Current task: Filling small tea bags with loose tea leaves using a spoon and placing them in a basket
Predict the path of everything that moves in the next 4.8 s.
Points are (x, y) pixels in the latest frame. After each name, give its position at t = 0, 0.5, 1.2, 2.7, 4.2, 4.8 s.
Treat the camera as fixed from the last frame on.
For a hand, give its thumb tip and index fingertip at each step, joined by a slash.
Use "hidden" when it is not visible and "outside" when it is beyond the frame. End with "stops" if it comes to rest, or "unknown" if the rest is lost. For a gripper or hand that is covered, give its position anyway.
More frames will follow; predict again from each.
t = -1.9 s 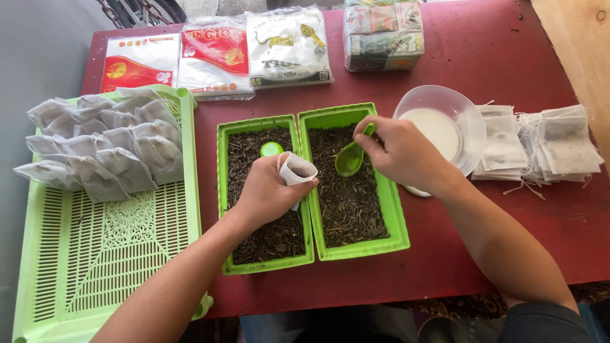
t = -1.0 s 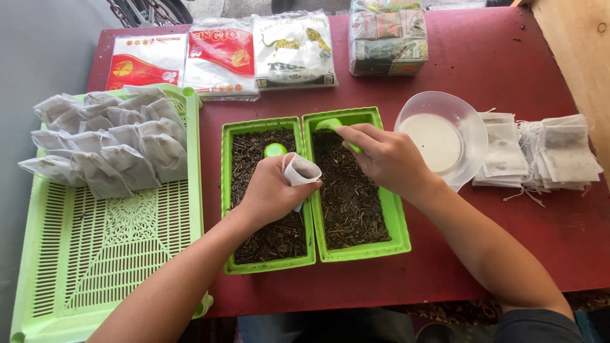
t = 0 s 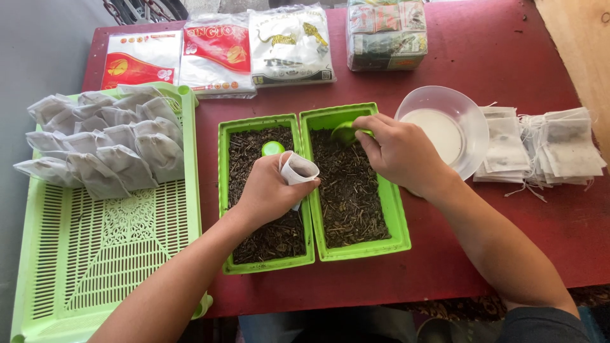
green plastic spoon: (349, 131) (350, 133) (345, 190) (369, 159) (362, 159) (361, 155)
right hand: (359, 133)/(354, 129) (361, 131)/(354, 126) (346, 183)/(342, 193) (375, 122)/(373, 136) (368, 128)/(365, 139) (369, 126)/(366, 136)

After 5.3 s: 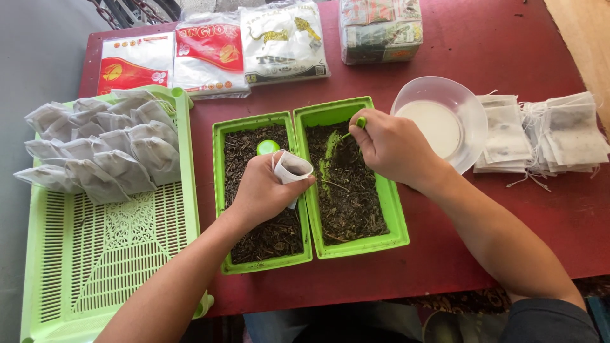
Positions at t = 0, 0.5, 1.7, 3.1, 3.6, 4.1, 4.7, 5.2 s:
green plastic spoon: (351, 139) (338, 187) (330, 138) (341, 192) (336, 195) (333, 195) (343, 185) (357, 155)
right hand: (352, 124)/(356, 130) (331, 170)/(350, 183) (343, 142)/(331, 137) (344, 180)/(334, 188) (333, 185)/(349, 197) (325, 178)/(343, 196) (333, 162)/(350, 180) (357, 124)/(351, 136)

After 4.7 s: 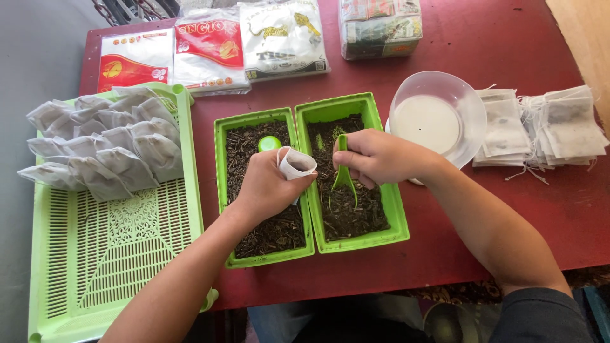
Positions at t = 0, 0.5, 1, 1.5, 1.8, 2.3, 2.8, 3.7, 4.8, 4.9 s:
green plastic spoon: (343, 179) (357, 148) (363, 146) (361, 144) (358, 145) (356, 139) (340, 121) (328, 132) (311, 148) (310, 148)
white drawstring tea bag: (297, 169) (296, 168) (297, 168) (297, 168) (296, 168) (301, 166) (309, 170) (310, 172) (300, 162) (298, 161)
left hand: (313, 174)/(309, 171) (313, 174)/(309, 171) (314, 172)/(310, 170) (313, 174)/(310, 170) (312, 173)/(310, 169) (319, 171)/(318, 163) (326, 181)/(323, 172) (330, 184)/(323, 177) (333, 173)/(320, 156) (332, 169)/(317, 153)
right hand: (333, 156)/(351, 174) (357, 119)/(351, 131) (358, 117)/(354, 128) (357, 115)/(354, 127) (357, 114)/(354, 127) (359, 108)/(358, 121) (359, 88)/(351, 105) (340, 113)/(335, 130) (336, 179)/(329, 167) (337, 179)/(329, 167)

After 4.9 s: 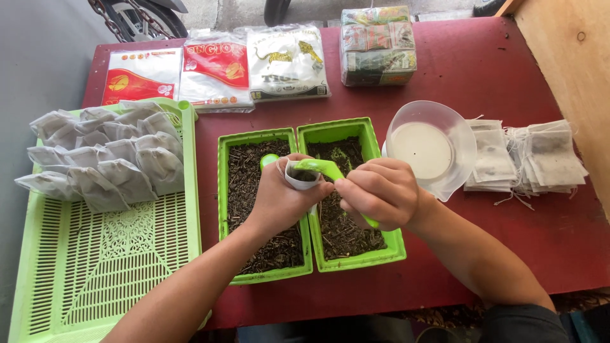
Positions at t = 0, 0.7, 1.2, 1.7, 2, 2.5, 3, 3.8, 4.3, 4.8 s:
green plastic spoon: (330, 171) (352, 143) (349, 143) (362, 134) stops
white drawstring tea bag: (302, 180) (306, 185) (304, 183) (305, 181) (321, 181) (321, 174) (321, 170) (323, 175) (319, 174) (317, 176)
left hand: (335, 190)/(321, 173) (330, 192)/(324, 184) (326, 189)/(321, 177) (326, 192)/(313, 164) (326, 180)/(317, 161) (330, 184)/(331, 166) (336, 194)/(330, 173) (331, 179)/(327, 169) (329, 179)/(325, 169) (325, 177)/(323, 172)
right hand: (343, 200)/(335, 188) (359, 133)/(361, 125) (360, 131)/(363, 105) (319, 185)/(312, 181) (338, 160)/(325, 147) (337, 153)/(334, 128) (326, 176)/(326, 170) (332, 171)/(340, 179) (329, 169)/(339, 175) (325, 171)/(338, 176)

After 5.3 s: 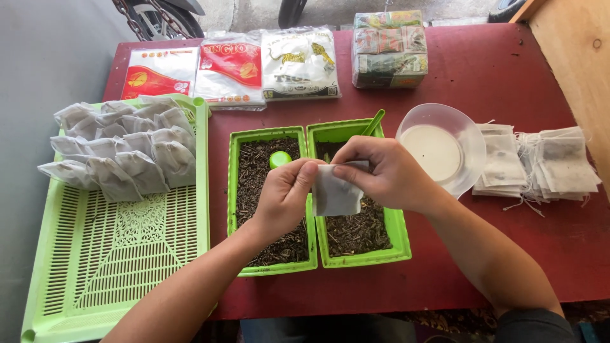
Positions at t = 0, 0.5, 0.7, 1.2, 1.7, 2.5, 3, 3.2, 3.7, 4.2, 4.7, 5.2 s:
white drawstring tea bag: (336, 191) (339, 199) (340, 194) (357, 172) (359, 176) (446, 144) (431, 144) (430, 141) stops
left hand: (312, 162)/(331, 173) (317, 165)/(318, 197) (323, 166)/(318, 200) (308, 154)/(294, 189) (326, 156)/(323, 140) (433, 142)/(423, 143) (418, 143)/(424, 113) (416, 139)/(427, 111) (416, 139)/(427, 110) (381, 191)/(409, 162) (320, 217)/(351, 190) (320, 215)/(346, 192)
right hand: (332, 170)/(330, 165) (321, 175)/(315, 168) (326, 176)/(320, 173) (347, 170)/(341, 170) (357, 156)/(357, 160) (455, 123)/(450, 121) (439, 125)/(434, 119) (439, 124)/(434, 116) (437, 123)/(434, 110) (352, 203)/(355, 196) (317, 224)/(321, 217) (317, 223)/(324, 218)

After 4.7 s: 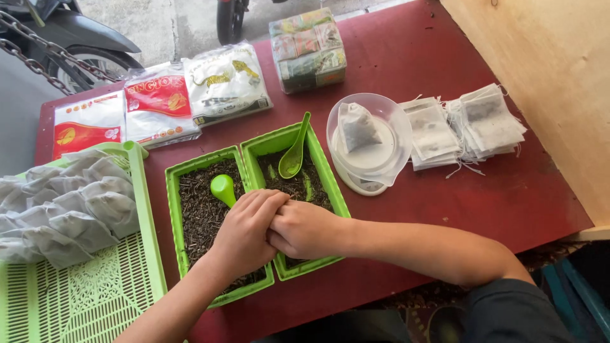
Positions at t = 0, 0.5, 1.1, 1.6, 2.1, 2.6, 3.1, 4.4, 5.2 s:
white drawstring tea bag: (358, 128) (358, 128) (358, 128) (358, 128) (358, 128) (358, 128) (358, 128) (340, 101) (216, 210)
left hand: (268, 230)/(289, 197) (268, 228)/(285, 200) (267, 226)/(285, 194) (283, 226)/(283, 194) (286, 228)/(284, 194) (282, 228)/(284, 193) (277, 221)/(277, 185) (342, 99)/(319, 74) (191, 188)/(190, 208)
right hand: (267, 238)/(272, 229) (267, 237)/(275, 229) (267, 231)/(276, 226) (271, 228)/(276, 225) (270, 229)/(274, 226) (271, 228)/(277, 224) (273, 206)/(268, 203) (355, 96)/(354, 97) (207, 197)/(193, 191)

